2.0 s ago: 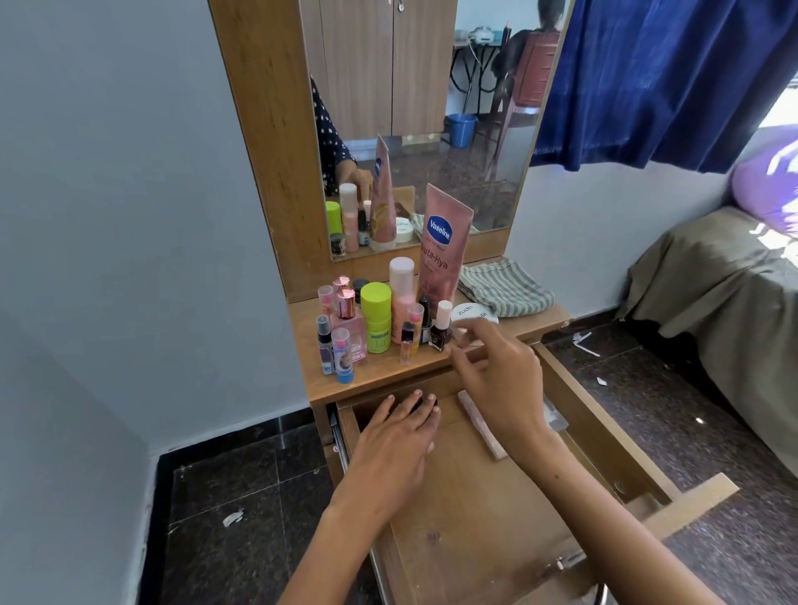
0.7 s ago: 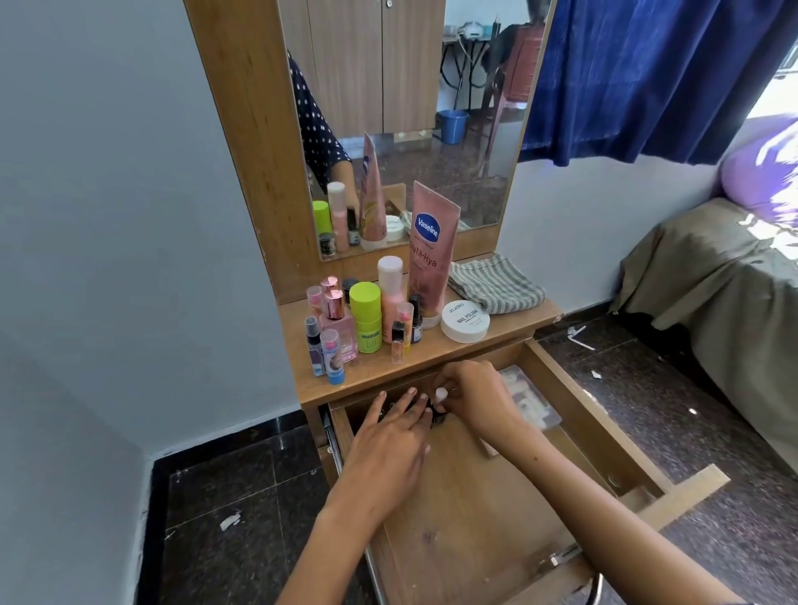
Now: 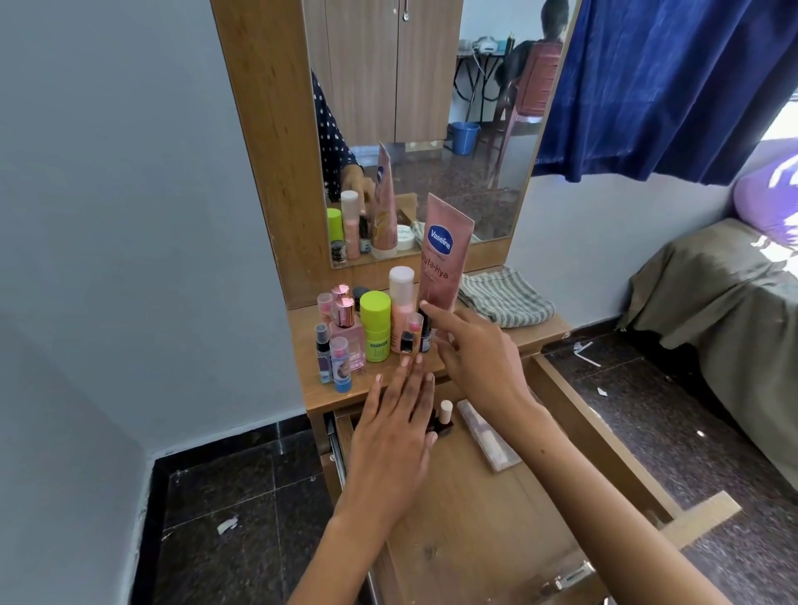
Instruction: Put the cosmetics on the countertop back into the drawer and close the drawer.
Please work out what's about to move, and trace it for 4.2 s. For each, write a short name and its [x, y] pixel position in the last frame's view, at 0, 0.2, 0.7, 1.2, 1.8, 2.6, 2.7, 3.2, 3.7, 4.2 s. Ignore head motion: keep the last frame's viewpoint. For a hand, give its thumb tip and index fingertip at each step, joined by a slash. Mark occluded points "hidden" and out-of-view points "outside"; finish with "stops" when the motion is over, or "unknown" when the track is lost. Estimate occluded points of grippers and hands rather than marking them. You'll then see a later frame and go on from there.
gray nail polish with black cap: [424, 331] [432, 337] [479, 398] [458, 412] hidden hidden hidden [456, 405] stops
small dark spray bottle: [324, 354] [324, 354] [324, 354] [324, 354] [324, 354] [328, 367] [325, 381] [329, 425] [345, 430] [404, 449]
blue lip balm tube: [340, 364] [340, 364] [340, 364] [340, 364] [340, 364] [348, 374] [367, 398] [379, 481] [370, 471] [370, 471]
left hand: [431, 438]/[424, 378] [428, 441]/[419, 376] [422, 438]/[418, 375] [412, 442]/[416, 376] [381, 426]/[372, 392] [340, 383]/[327, 359] [335, 399]/[324, 373] [339, 439]/[329, 411] [352, 450]/[339, 413] [397, 465]/[376, 408]
right hand: [438, 339]/[421, 303] [431, 340]/[443, 324] [483, 397]/[478, 381] [467, 410]/[454, 397] [413, 429]/[411, 414] [335, 388]/[348, 366] [359, 411]/[368, 393] [386, 485]/[383, 479] [385, 464]/[382, 440] [391, 452]/[399, 439]

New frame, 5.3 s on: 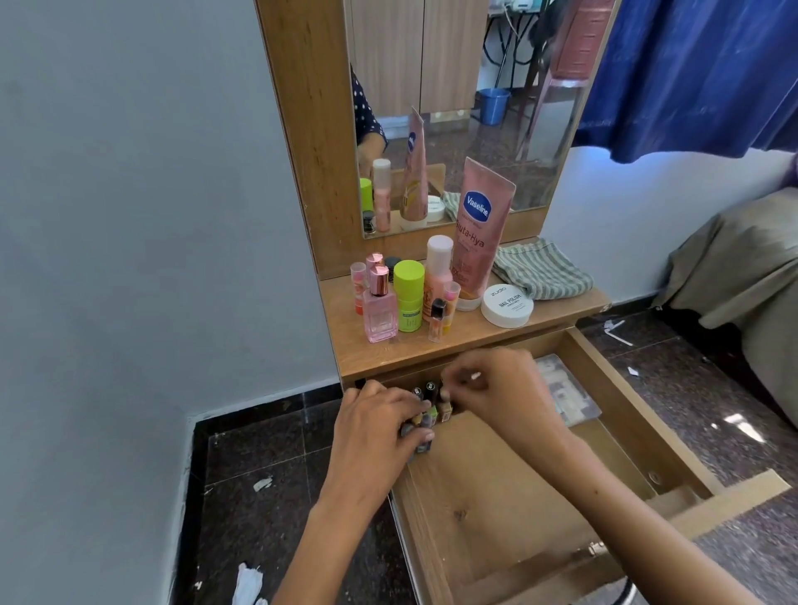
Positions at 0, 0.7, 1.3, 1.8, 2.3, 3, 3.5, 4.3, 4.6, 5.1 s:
small vial with black cap: [436, 319] [439, 324] [455, 426] [439, 437] stops
yellow lip balm with pink cap: [449, 306] [449, 306] [449, 306] [449, 306] [449, 306] [456, 318] [462, 425] [452, 431] stops
left hand: [438, 426]/[436, 397] [447, 418]/[448, 401] [442, 423]/[443, 405] [440, 423]/[443, 407] [444, 425]/[444, 402] [448, 429]/[448, 409] [420, 412]/[423, 385] [413, 400]/[411, 374] [345, 295]/[348, 260] [343, 282]/[350, 270]
right hand: [445, 392]/[439, 383] [431, 330]/[444, 316] [456, 432]/[453, 410] [444, 436]/[438, 415] [448, 434]/[435, 411] [441, 324]/[462, 317] [461, 423]/[454, 403] [458, 433]/[445, 397] [453, 393]/[442, 371] [429, 379]/[426, 367]

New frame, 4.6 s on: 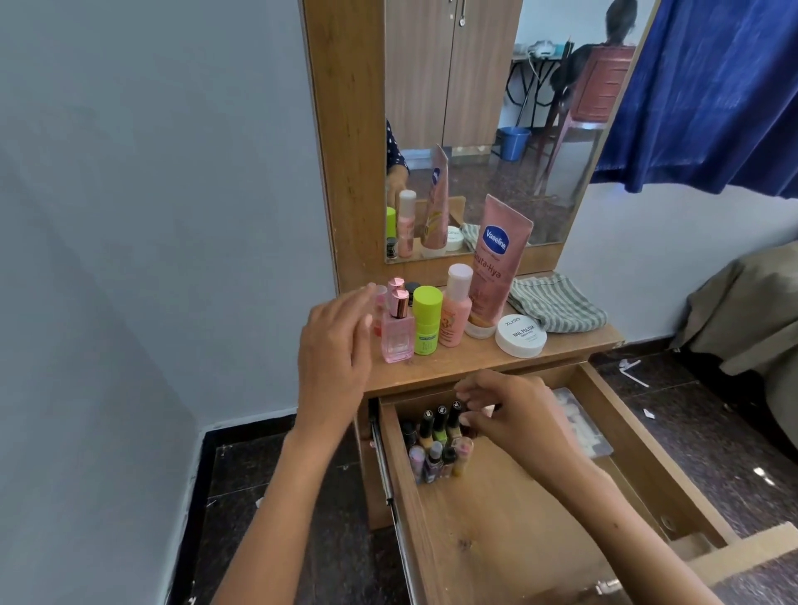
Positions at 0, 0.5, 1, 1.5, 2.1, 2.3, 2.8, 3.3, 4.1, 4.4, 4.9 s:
red-pink lip balm tube: [379, 309] [368, 315] [439, 392] [488, 451] [480, 447] stops
pink square perfume bottle: [398, 332] [398, 332] [398, 332] [398, 332] [398, 332] [398, 329] [378, 327] [379, 326] [466, 438] [448, 497] [431, 489]
left hand: [367, 316]/[372, 284] [365, 303]/[372, 293] [456, 396]/[452, 367] [429, 402]/[429, 377] [425, 357]/[381, 310] [425, 346]/[383, 293] [411, 343]/[358, 288] [400, 317]/[370, 287] [447, 398]/[446, 382] [394, 380]/[402, 385] [375, 378]/[384, 383]
right hand: [464, 418]/[454, 395] [442, 402]/[440, 390] [433, 415]/[438, 406] [486, 470]/[494, 450] [498, 459]/[483, 427] [501, 432]/[491, 410] [465, 414]/[465, 403] [464, 399]/[466, 392] [457, 461]/[470, 443] [445, 508]/[449, 487] [435, 501]/[435, 479]

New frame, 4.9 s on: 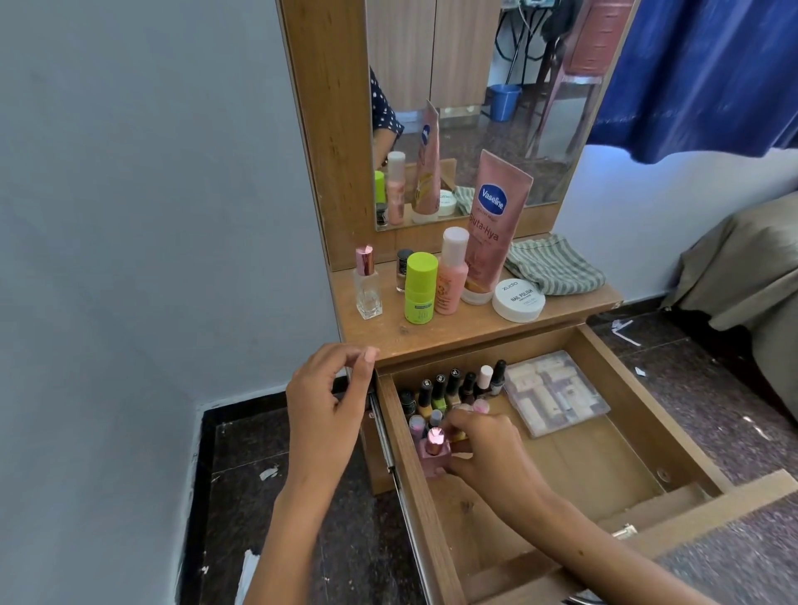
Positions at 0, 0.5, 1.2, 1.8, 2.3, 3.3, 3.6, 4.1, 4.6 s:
clear perfume bottle with pink cap: [368, 286] [368, 286] [368, 285] [484, 369] [463, 448] stops
pink bottle with white cap: [451, 271] [451, 271] [451, 271] [451, 271] [451, 271] [451, 271] [454, 269] [467, 275] [543, 352]
left hand: [372, 349]/[381, 354] [365, 345]/[373, 348] [389, 297]/[365, 286] [480, 393]/[467, 338] [422, 364]/[423, 335] [447, 296]/[404, 257] [476, 265]/[437, 213] [485, 261]/[462, 234] [571, 350]/[546, 307]
right hand: [438, 466]/[437, 446] [436, 459]/[452, 448] [462, 410]/[466, 398] [482, 393]/[485, 363] [467, 464]/[462, 433] [494, 402]/[491, 389] [485, 391]/[490, 383] [511, 360]/[518, 352] [531, 357]/[538, 352]

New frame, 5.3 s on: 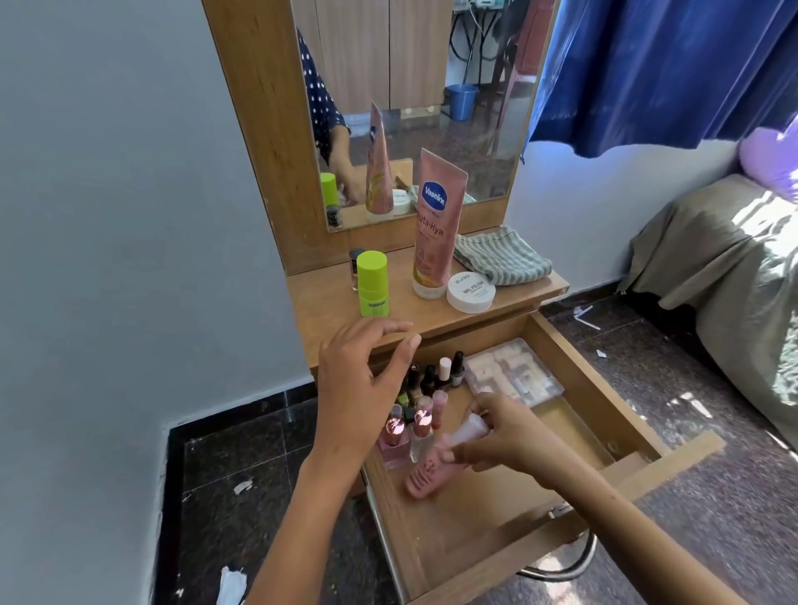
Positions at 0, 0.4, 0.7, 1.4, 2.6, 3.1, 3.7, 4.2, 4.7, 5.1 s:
pink bottle with white cap: [445, 458] [427, 470] stops
lime green roll-on bottle: [373, 284] [373, 284] [373, 284] [373, 284] [465, 393] stops
small foundation bottle with dark cap: [355, 268] [355, 268] [355, 268] [355, 268] [355, 268] [355, 268] [364, 268] [460, 363] [452, 415] [439, 426]
left hand: [421, 330]/[421, 323] [403, 334]/[404, 326] [400, 334]/[401, 326] [394, 291]/[363, 272] [384, 311]/[377, 304] [373, 287]/[348, 251] [379, 270]/[375, 262] [468, 356]/[452, 341] [436, 404]/[438, 400] [432, 401]/[437, 396]
right hand: [450, 458]/[465, 426] [433, 464]/[458, 433] [431, 463]/[457, 425] [421, 339]/[430, 320] [459, 415]/[470, 384] [454, 384]/[464, 353] [430, 354]/[433, 337] [449, 380]/[462, 366] [442, 427]/[444, 406] [446, 437]/[443, 419]

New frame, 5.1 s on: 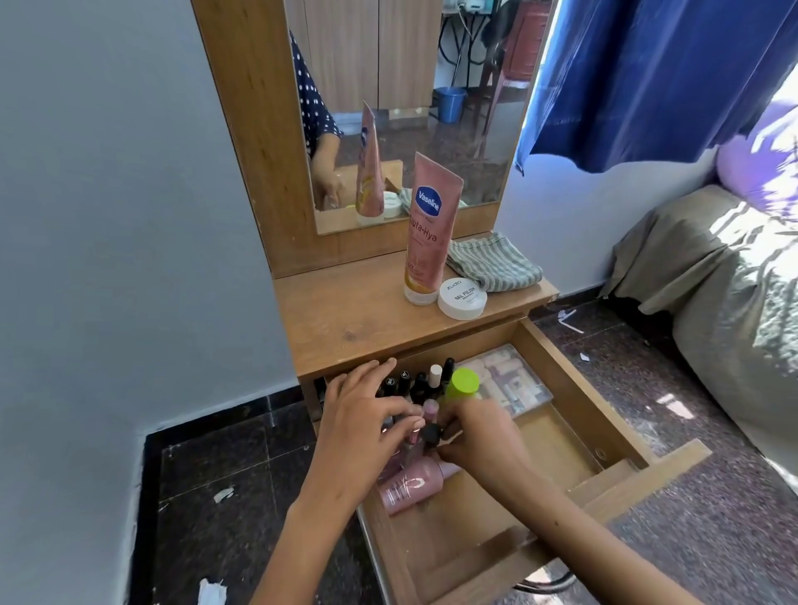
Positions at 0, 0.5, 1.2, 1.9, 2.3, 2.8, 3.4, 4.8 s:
pink Vaseline lotion tube: [430, 228] [430, 228] [434, 237] [473, 265] [482, 391] [482, 490] [479, 511] [479, 511]
round white cream jar: [461, 298] [461, 298] [461, 298] [461, 298] [461, 298] [461, 298] [461, 298] [502, 337]
left hand: [425, 411]/[430, 405] [437, 281]/[434, 240] [429, 221]/[458, 151] [452, 206]/[455, 194] [434, 368]/[423, 343] [407, 393]/[403, 368] [436, 398]/[429, 350] [448, 374]/[439, 321]
right hand: [438, 447]/[435, 428] [448, 351]/[456, 341] [460, 306]/[465, 305] [449, 322]/[503, 258] [514, 433]/[497, 367] [520, 518]/[471, 473] [498, 500]/[471, 475] [491, 353]/[518, 336]

